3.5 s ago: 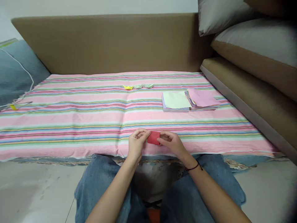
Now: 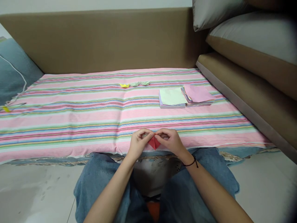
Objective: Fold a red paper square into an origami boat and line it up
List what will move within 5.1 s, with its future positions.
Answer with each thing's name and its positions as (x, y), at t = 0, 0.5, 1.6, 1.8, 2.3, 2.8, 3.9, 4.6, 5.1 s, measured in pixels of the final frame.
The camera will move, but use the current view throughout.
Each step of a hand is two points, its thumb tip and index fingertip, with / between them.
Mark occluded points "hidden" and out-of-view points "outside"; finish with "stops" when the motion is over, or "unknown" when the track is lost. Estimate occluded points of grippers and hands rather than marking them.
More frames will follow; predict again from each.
red folded origami paper: (155, 142) (156, 132) (154, 132) (154, 131) (155, 131) (156, 131) (155, 136) (157, 136) (154, 136)
left hand: (154, 134)/(154, 135) (152, 131)/(150, 134) (159, 138)/(158, 141) (160, 138)/(158, 140) (160, 138)/(159, 141) (155, 134)/(158, 141) (154, 139)/(154, 147) (155, 138)/(155, 138) (151, 136)/(147, 131)
right hand: (155, 137)/(154, 137) (158, 131)/(161, 126) (157, 131)/(160, 135) (159, 130)/(161, 135) (160, 130)/(162, 134) (161, 129)/(162, 135) (155, 139)/(154, 129) (159, 131)/(160, 133) (154, 137)/(154, 135)

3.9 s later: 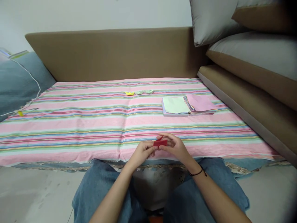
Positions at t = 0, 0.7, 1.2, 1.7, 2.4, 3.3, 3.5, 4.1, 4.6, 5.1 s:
red folded origami paper: (160, 143) (162, 143) (159, 143) (160, 144) (156, 137) (158, 136) (158, 136) (162, 142) (164, 142) (161, 140)
left hand: (159, 146)/(159, 154) (160, 145)/(159, 145) (156, 143)/(152, 138) (157, 142)/(150, 138) (153, 138)/(150, 135) (156, 141)/(158, 136) (156, 142)/(158, 138) (154, 139)/(158, 137) (156, 144)/(159, 138) (160, 146)/(163, 137)
right hand: (160, 146)/(159, 136) (164, 139)/(165, 140) (159, 145)/(159, 143) (160, 145)/(161, 138) (162, 138)/(165, 134) (160, 140)/(160, 133) (161, 139)/(159, 132) (161, 141)/(160, 136) (163, 140)/(161, 136) (164, 139)/(162, 138)

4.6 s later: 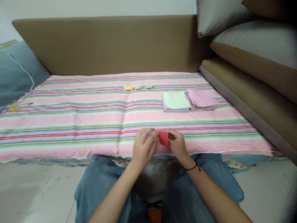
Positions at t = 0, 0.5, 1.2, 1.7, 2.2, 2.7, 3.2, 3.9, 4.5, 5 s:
red folded origami paper: (163, 138) (161, 136) (162, 134) (160, 134) (158, 134) (158, 136) (157, 136) (158, 135) (159, 136) (158, 138)
left hand: (156, 140)/(159, 134) (160, 143)/(163, 133) (163, 142)/(163, 130) (159, 140)/(160, 129) (157, 140)/(159, 134) (156, 141)/(156, 136) (156, 140)/(158, 137) (154, 138)/(152, 136) (155, 138)/(152, 138) (155, 138)/(151, 140)
right hand: (162, 136)/(161, 133) (164, 135)/(162, 134) (163, 134)/(163, 130) (166, 131)/(161, 128) (163, 135)/(165, 133) (163, 140)/(159, 134) (163, 139)/(160, 134) (164, 137)/(165, 135) (163, 136)/(165, 135) (162, 136)/(166, 138)

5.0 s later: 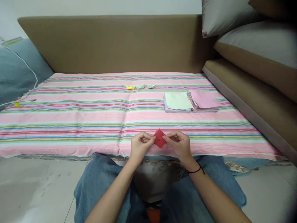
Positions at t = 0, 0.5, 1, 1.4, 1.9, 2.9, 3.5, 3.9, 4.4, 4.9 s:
left hand: (156, 138)/(152, 140) (155, 140)/(156, 138) (153, 139)/(154, 136) (155, 139)/(155, 137) (156, 139)/(156, 136) (157, 141)/(160, 140) (158, 141)/(161, 141) (158, 141)/(161, 135) (160, 143)/(161, 136) (161, 143)/(161, 135)
right hand: (164, 137)/(167, 138) (165, 138)/(166, 131) (162, 145)/(161, 138) (164, 140)/(160, 139) (164, 139)/(163, 138) (167, 136)/(163, 134) (164, 138)/(160, 135) (163, 141)/(161, 133) (164, 140)/(161, 140) (165, 137)/(164, 137)

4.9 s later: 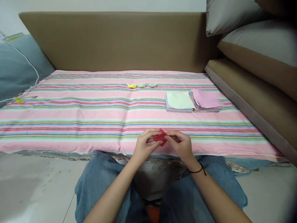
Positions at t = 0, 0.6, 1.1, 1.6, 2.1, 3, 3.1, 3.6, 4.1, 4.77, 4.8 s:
left hand: (162, 142)/(162, 134) (159, 137)/(157, 137) (158, 138)/(155, 140) (159, 137)/(149, 136) (161, 138)/(152, 131) (161, 139)/(150, 132) (162, 139)/(150, 132) (160, 139)/(148, 132) (160, 137)/(149, 130) (159, 138)/(158, 137) (158, 138)/(159, 137)
right hand: (166, 136)/(166, 136) (167, 135)/(168, 134) (165, 136)/(167, 137) (164, 136)/(169, 137) (164, 137)/(174, 135) (162, 139)/(172, 134) (162, 138)/(172, 134) (165, 137)/(173, 133) (164, 137)/(172, 131) (164, 139)/(164, 137) (164, 139)/(164, 138)

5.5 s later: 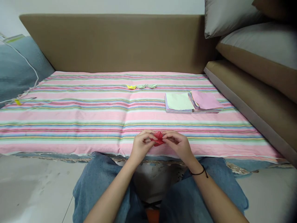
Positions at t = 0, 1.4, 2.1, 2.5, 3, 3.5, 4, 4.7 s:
red folded origami paper: (159, 138) (158, 143) (160, 147) (158, 145) (159, 144) (163, 136) (159, 138) (160, 143)
left hand: (158, 141)/(158, 141) (159, 138)/(156, 133) (161, 142)/(161, 141) (158, 139)/(159, 140) (157, 138)/(158, 139) (156, 134)/(155, 128) (157, 135)/(156, 134) (160, 140)/(157, 133)
right hand: (164, 140)/(163, 139) (162, 141)/(159, 139) (162, 141)/(162, 145) (161, 141)/(161, 140) (160, 142)/(159, 141) (167, 139)/(165, 141) (159, 146)/(156, 140) (164, 139)/(166, 139)

